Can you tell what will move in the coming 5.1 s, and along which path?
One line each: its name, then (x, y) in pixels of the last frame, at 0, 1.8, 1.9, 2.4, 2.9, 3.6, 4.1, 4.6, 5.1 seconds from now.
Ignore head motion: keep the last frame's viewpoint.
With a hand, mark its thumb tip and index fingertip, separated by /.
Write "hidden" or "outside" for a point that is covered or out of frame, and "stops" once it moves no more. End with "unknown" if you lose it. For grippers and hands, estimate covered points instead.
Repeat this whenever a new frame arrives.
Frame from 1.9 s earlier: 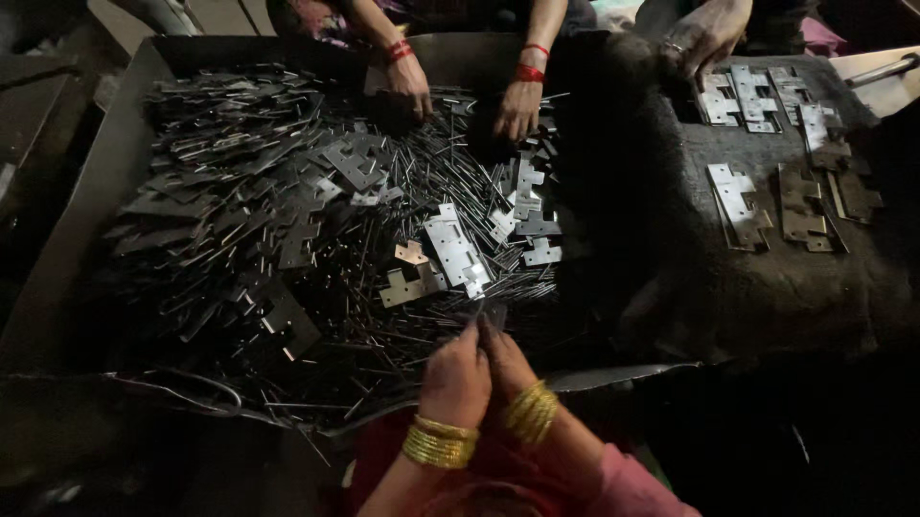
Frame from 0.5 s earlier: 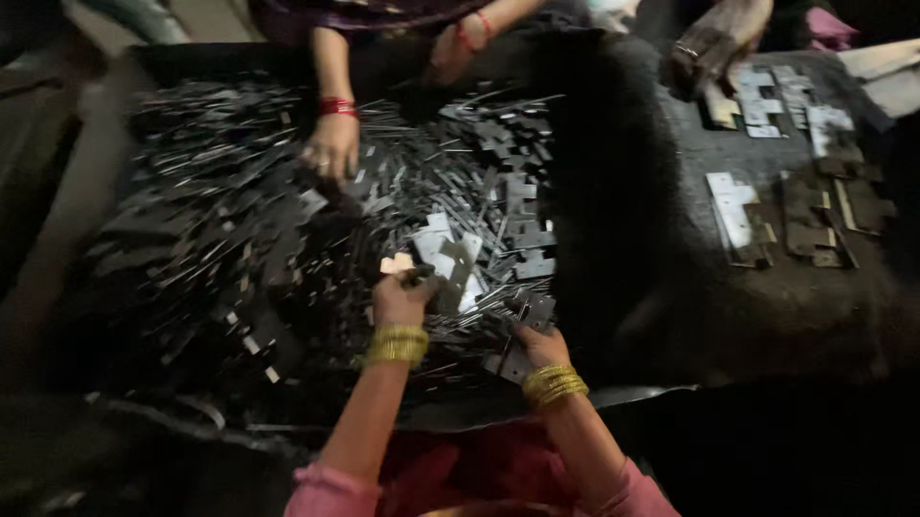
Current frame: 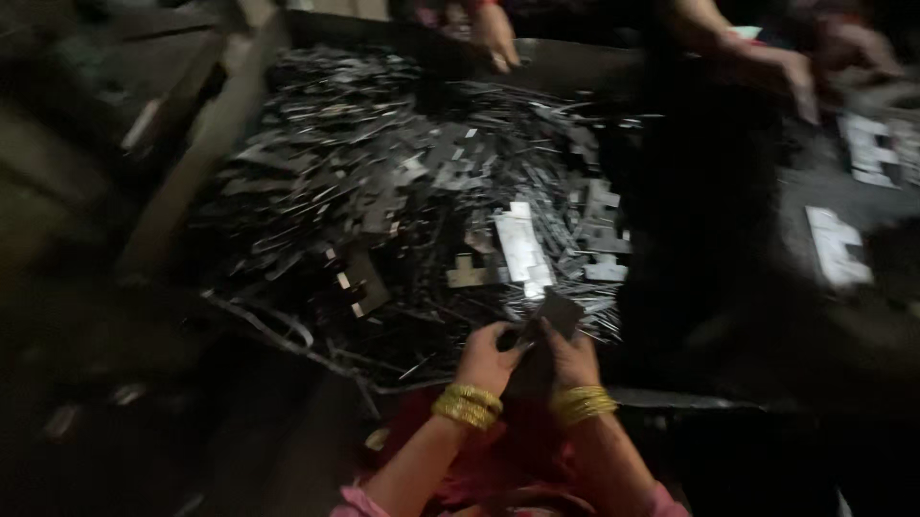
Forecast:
dark steel hinge: (545, 337) (573, 344) (567, 344) (613, 339) (653, 335) (611, 329) (544, 353) (675, 319) (900, 223)
silver steel hinge: hidden hidden hidden hidden hidden hidden hidden (401, 206) (551, 317)
left hand: (528, 338)/(515, 321) (551, 335)/(536, 315) (549, 339)/(537, 316) (524, 295)/(523, 288) (610, 239)/(607, 227) (579, 348)/(563, 317) (509, 304)/(498, 294) (395, 228)/(384, 232) (533, 322)/(543, 312)
right hand: (550, 320)/(548, 311) (596, 328)/(584, 324) (582, 312)/(575, 306) (595, 256)/(591, 254) (663, 325)/(654, 324) (609, 321)/(606, 316) (569, 361)/(559, 342) (682, 340)/(691, 324) (900, 237)/outside

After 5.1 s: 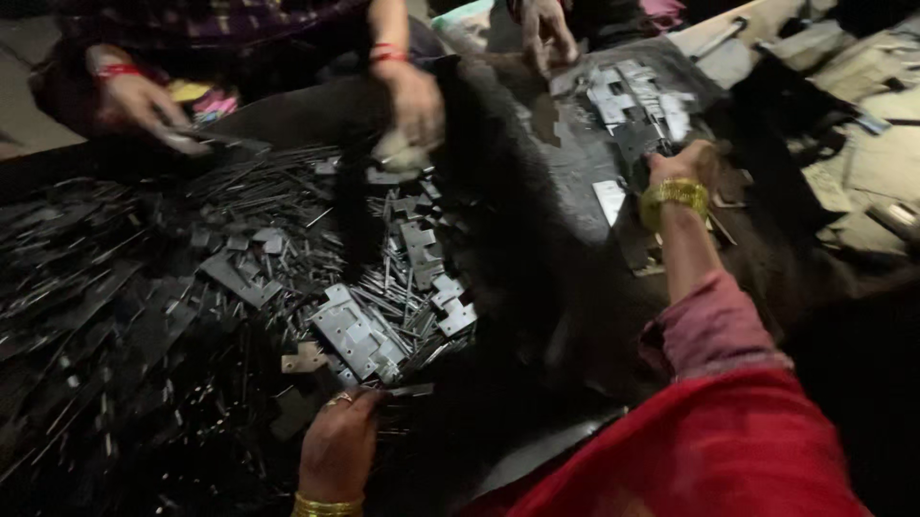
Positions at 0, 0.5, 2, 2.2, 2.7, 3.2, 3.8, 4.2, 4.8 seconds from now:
dark steel hinge: (643, 146) (618, 159) (618, 159) (618, 159) hidden hidden hidden hidden hidden
silver steel hinge: (391, 392) (424, 391) (467, 385) (448, 388) (414, 394) (343, 460) (542, 189) (558, 194) (558, 194)
grey steel hinge: hidden hidden hidden hidden hidden hidden (115, 421) (308, 462) (497, 278)
left hand: (373, 409)/(381, 392) (405, 399)/(410, 395) (375, 406)/(371, 383) (364, 392)/(359, 377) (398, 405)/(374, 388) (195, 436)/(200, 431) (136, 453)/(113, 433) (336, 440)/(335, 427) (431, 288)/(419, 293)
right hand: (648, 159)/(696, 151) (425, 352)/(406, 373) (467, 366)/(460, 361) (448, 357)/(437, 357) (426, 382)/(422, 368) (390, 444)/(377, 424) (544, 214)/(581, 189) (412, 401)/(393, 396) (494, 292)/(490, 298)

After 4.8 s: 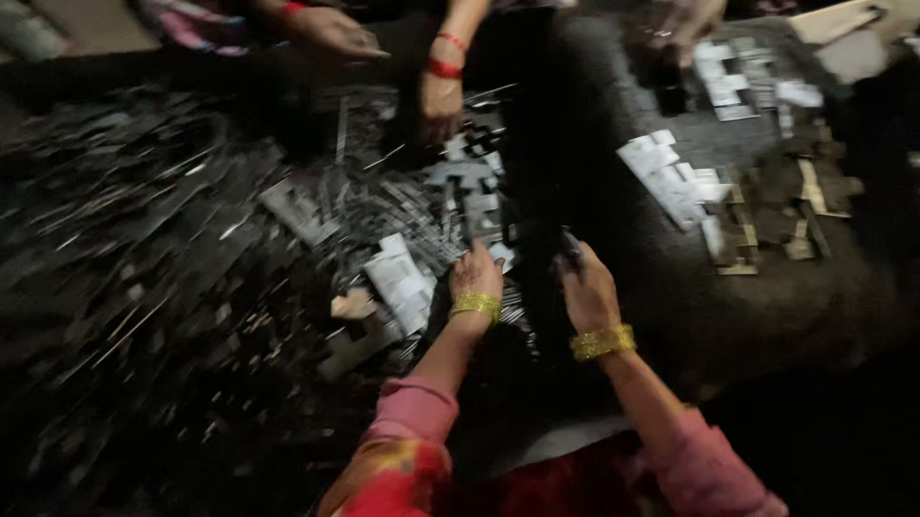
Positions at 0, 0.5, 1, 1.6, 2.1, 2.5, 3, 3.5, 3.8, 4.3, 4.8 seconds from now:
grey steel hinge: (572, 251) (562, 342) (515, 373) (572, 325) (855, 196) (751, 142) (750, 177) stops
left hand: (493, 253)/(478, 255) (495, 257)/(481, 244) (476, 377)/(454, 350) (478, 364)/(448, 314) (441, 396)/(435, 372) (411, 353)/(399, 339) (365, 292)/(351, 283) (270, 308)/(266, 296) (224, 298)/(225, 318) (427, 291)/(422, 299) (415, 303)/(405, 294)
right hand: (560, 266)/(553, 272) (556, 327)/(544, 325) (508, 335)/(500, 328) (565, 329)/(560, 304) (797, 201)/(833, 191) (718, 160)/(737, 147) (471, 364)/(464, 352) (456, 385)/(449, 375) (436, 395)/(431, 370) (491, 289)/(491, 289) (512, 314)/(514, 306)

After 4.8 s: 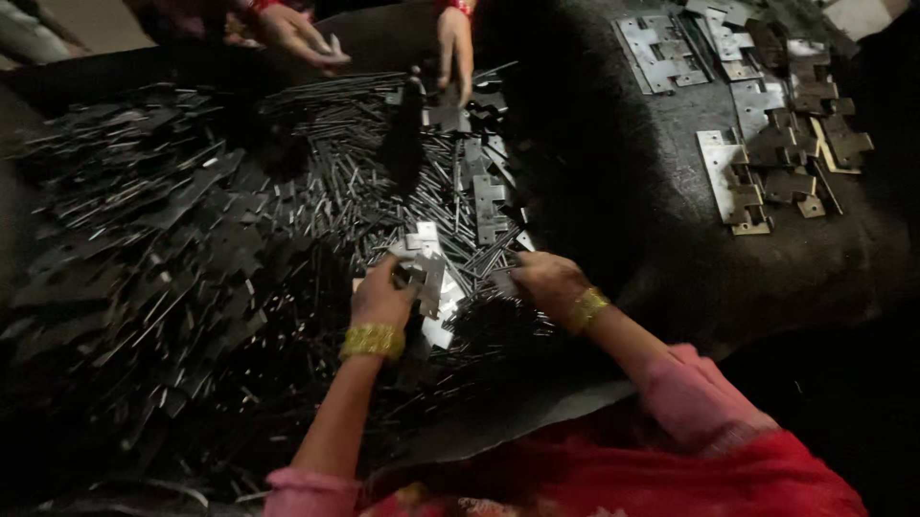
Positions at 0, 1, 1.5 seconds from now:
notched steel hinge leaf: (424, 277) (489, 283) (440, 364)
left hand: (420, 280)/(411, 272) (487, 284)/(480, 265) (417, 383)/(416, 358)
right hand: (518, 285)/(519, 277) (510, 272)/(487, 279) (458, 353)/(447, 324)

